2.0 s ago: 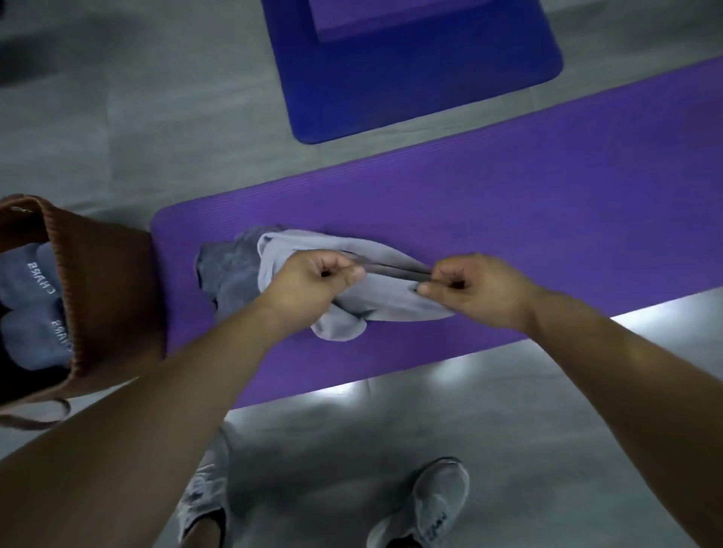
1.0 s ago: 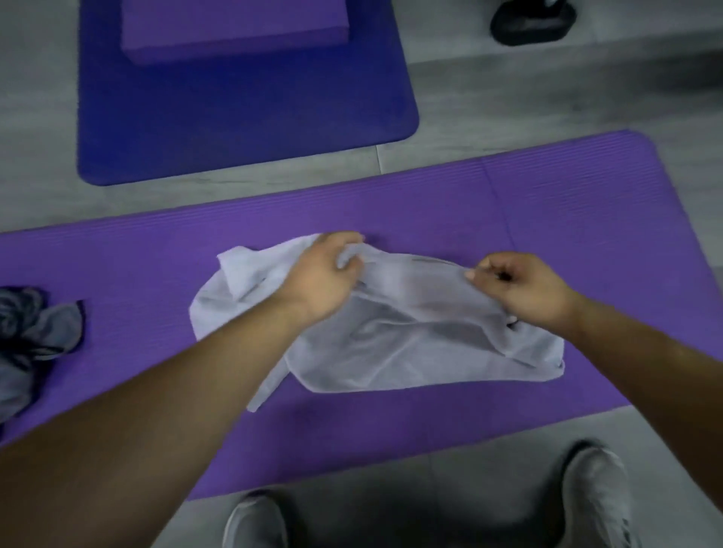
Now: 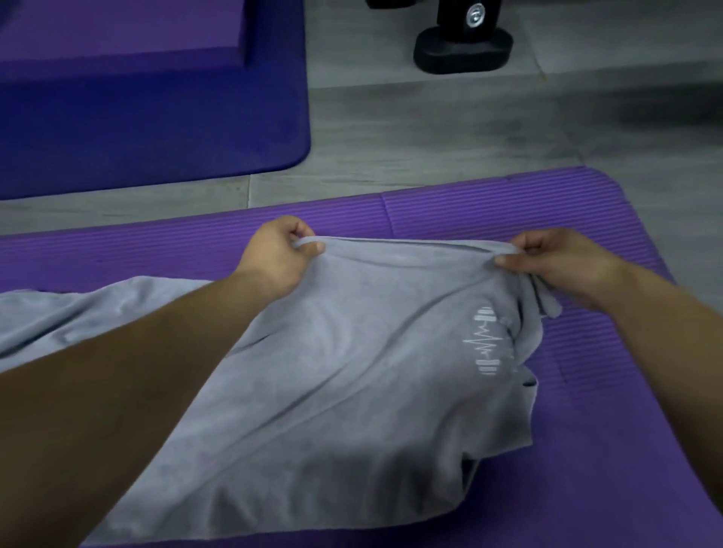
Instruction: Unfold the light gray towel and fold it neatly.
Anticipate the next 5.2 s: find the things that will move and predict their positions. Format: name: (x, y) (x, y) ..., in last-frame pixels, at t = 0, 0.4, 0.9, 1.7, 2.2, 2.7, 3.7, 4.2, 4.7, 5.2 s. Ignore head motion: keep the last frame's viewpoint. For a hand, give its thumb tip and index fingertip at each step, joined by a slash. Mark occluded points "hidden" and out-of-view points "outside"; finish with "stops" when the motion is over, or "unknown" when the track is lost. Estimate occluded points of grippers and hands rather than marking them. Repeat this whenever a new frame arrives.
light gray towel: (282, 390) (290, 388) (274, 370) (313, 380) (328, 385) (304, 374) (264, 377) (280, 363) (292, 381) (253, 385)
left hand: (322, 242)/(314, 245) (310, 229)/(301, 215) (406, 331)/(382, 285) (441, 346)/(409, 297) (468, 379)/(431, 326) (422, 342)/(383, 290) (391, 312)/(356, 269) (364, 299)/(324, 262) (221, 286)/(224, 280) (133, 303)/(126, 271)
right hand: (492, 262)/(500, 265) (496, 215)/(504, 222) (506, 300)/(517, 330) (594, 324)/(591, 369) (622, 385)/(624, 408) (561, 289)/(565, 290) (497, 209)/(506, 206) (484, 306)/(494, 263) (345, 302)/(357, 291) (181, 289)/(200, 275)

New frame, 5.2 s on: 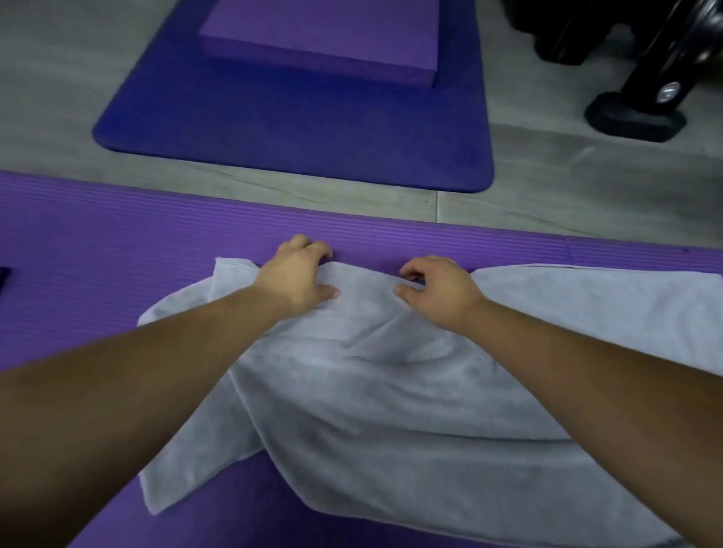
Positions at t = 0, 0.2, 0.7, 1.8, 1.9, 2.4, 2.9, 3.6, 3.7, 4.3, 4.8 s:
light gray towel: (452, 395) (441, 396) (430, 377) (339, 369) (333, 374) (323, 371) (315, 384) (289, 394) (281, 395) (254, 400) (265, 399)
left hand: (338, 290)/(329, 257) (330, 275)/(318, 274) (291, 232)/(266, 239) (187, 252)/(188, 244) (184, 229)/(179, 232) (169, 270)/(162, 287) (153, 384)/(136, 388) (62, 432)/(56, 464) (61, 454)/(54, 490) (49, 485)/(19, 511) (50, 498)/(10, 502)
right hand: (393, 288)/(401, 277) (375, 281)/(391, 281) (373, 251)/(388, 232) (199, 241)/(210, 230) (190, 239)/(200, 231) (188, 215)/(184, 218) (168, 212)/(160, 222) (167, 197)/(170, 214) (168, 191)/(171, 207) (151, 220)/(161, 221) (130, 288)/(143, 244)

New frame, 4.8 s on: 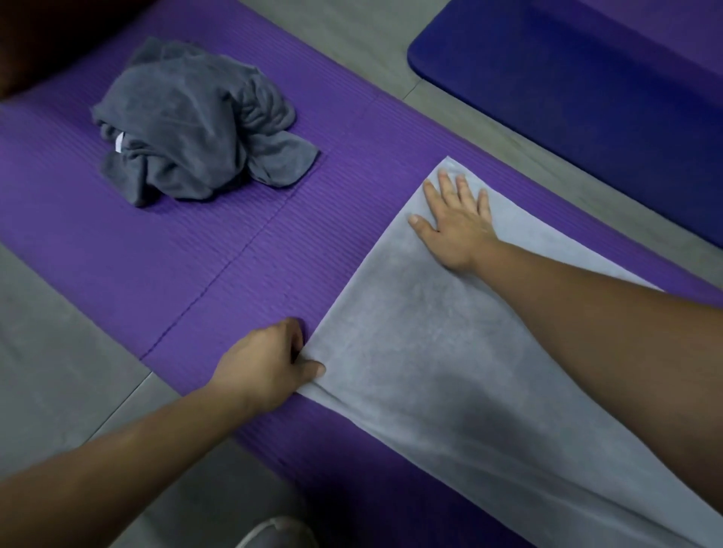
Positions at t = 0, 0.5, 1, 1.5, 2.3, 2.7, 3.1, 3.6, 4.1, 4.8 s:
light gray towel: (531, 384) (589, 400) (529, 392) (601, 429) outside outside outside outside outside outside
left hand: (320, 362)/(295, 349) (377, 352)/(372, 303) (324, 371)/(304, 352) (397, 424)/(376, 420) outside outside outside outside (679, 545)/outside outside
right hand: (414, 216)/(429, 179) (431, 317)/(444, 273) (444, 173)/(452, 158) (542, 164)/(535, 176) outside outside outside outside outside outside

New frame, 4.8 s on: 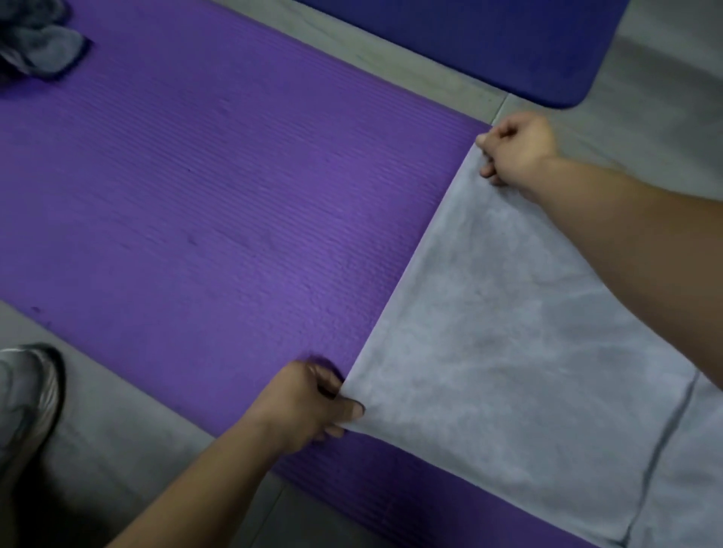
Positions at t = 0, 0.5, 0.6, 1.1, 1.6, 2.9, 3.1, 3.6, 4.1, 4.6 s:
light gray towel: (542, 362) (450, 326) (422, 318) (387, 294) (479, 311) (508, 319) (507, 323) (505, 324) (472, 331) (498, 323)
left hand: (357, 411)/(340, 409) (251, 380)/(231, 372) (233, 367)/(213, 357) (217, 325)/(202, 340) (492, 455)/(477, 471) (458, 290)/(422, 275) (454, 301)/(420, 302) (460, 308)/(434, 306) (392, 335)/(391, 354) (444, 243)/(379, 200)
right hand: (479, 137)/(490, 142) (387, 110)/(397, 121) (363, 100)/(372, 110) (359, 83)/(362, 79) (571, 131)/(580, 117) (584, 332)/(602, 326) (571, 336)/(588, 343) (541, 365)/(546, 362) (531, 320)/(538, 330) (582, 313)/(597, 309)

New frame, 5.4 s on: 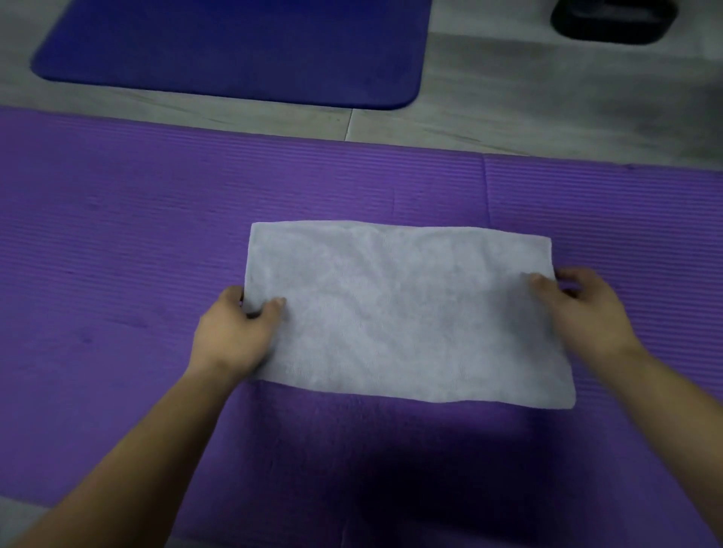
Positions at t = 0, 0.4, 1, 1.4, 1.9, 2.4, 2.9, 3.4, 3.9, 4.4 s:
light gray towel: (407, 311) (403, 308) (406, 307) (400, 308) (399, 309) (402, 309) (400, 303) (403, 261) stops
left hand: (279, 297)/(258, 305) (269, 292)/(237, 309) (355, 264)/(341, 220) (368, 348)/(362, 298) (338, 393)/(337, 365) (339, 405)/(338, 377) (327, 374)/(330, 365) (330, 220)/(319, 225) (343, 230)/(339, 211) (371, 259)/(368, 219)
right hand: (533, 270)/(549, 267) (540, 285)/(555, 272) (473, 272)/(490, 232) (433, 345)/(436, 299) (443, 414)/(448, 389) (450, 393)/(453, 387) (454, 384)/(462, 388) (449, 229)/(463, 228) (450, 219)/(465, 229) (400, 263)/(404, 228)

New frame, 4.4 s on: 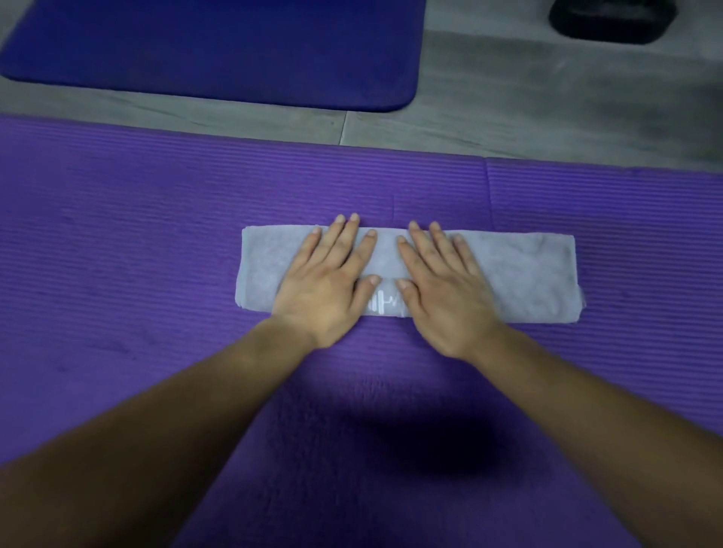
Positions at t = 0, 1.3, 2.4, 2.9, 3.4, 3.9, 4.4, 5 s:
light gray towel: (409, 273) (409, 271) (417, 271) (459, 270) (467, 272) (468, 274) (467, 273) (492, 250)
left hand: (372, 274)/(368, 229) (283, 260)/(277, 220) (275, 233)/(274, 247) (437, 306)/(415, 245) (419, 273)/(413, 226) (418, 282)/(407, 225) (395, 258)/(372, 263) (489, 240)/(492, 221)
right hand: (404, 277)/(405, 239) (417, 283)/(422, 244) (336, 303)/(330, 256) (440, 246)/(427, 241) (437, 282)/(457, 224) (439, 283)/(445, 236) (432, 288)/(441, 243) (533, 221)/(470, 258)

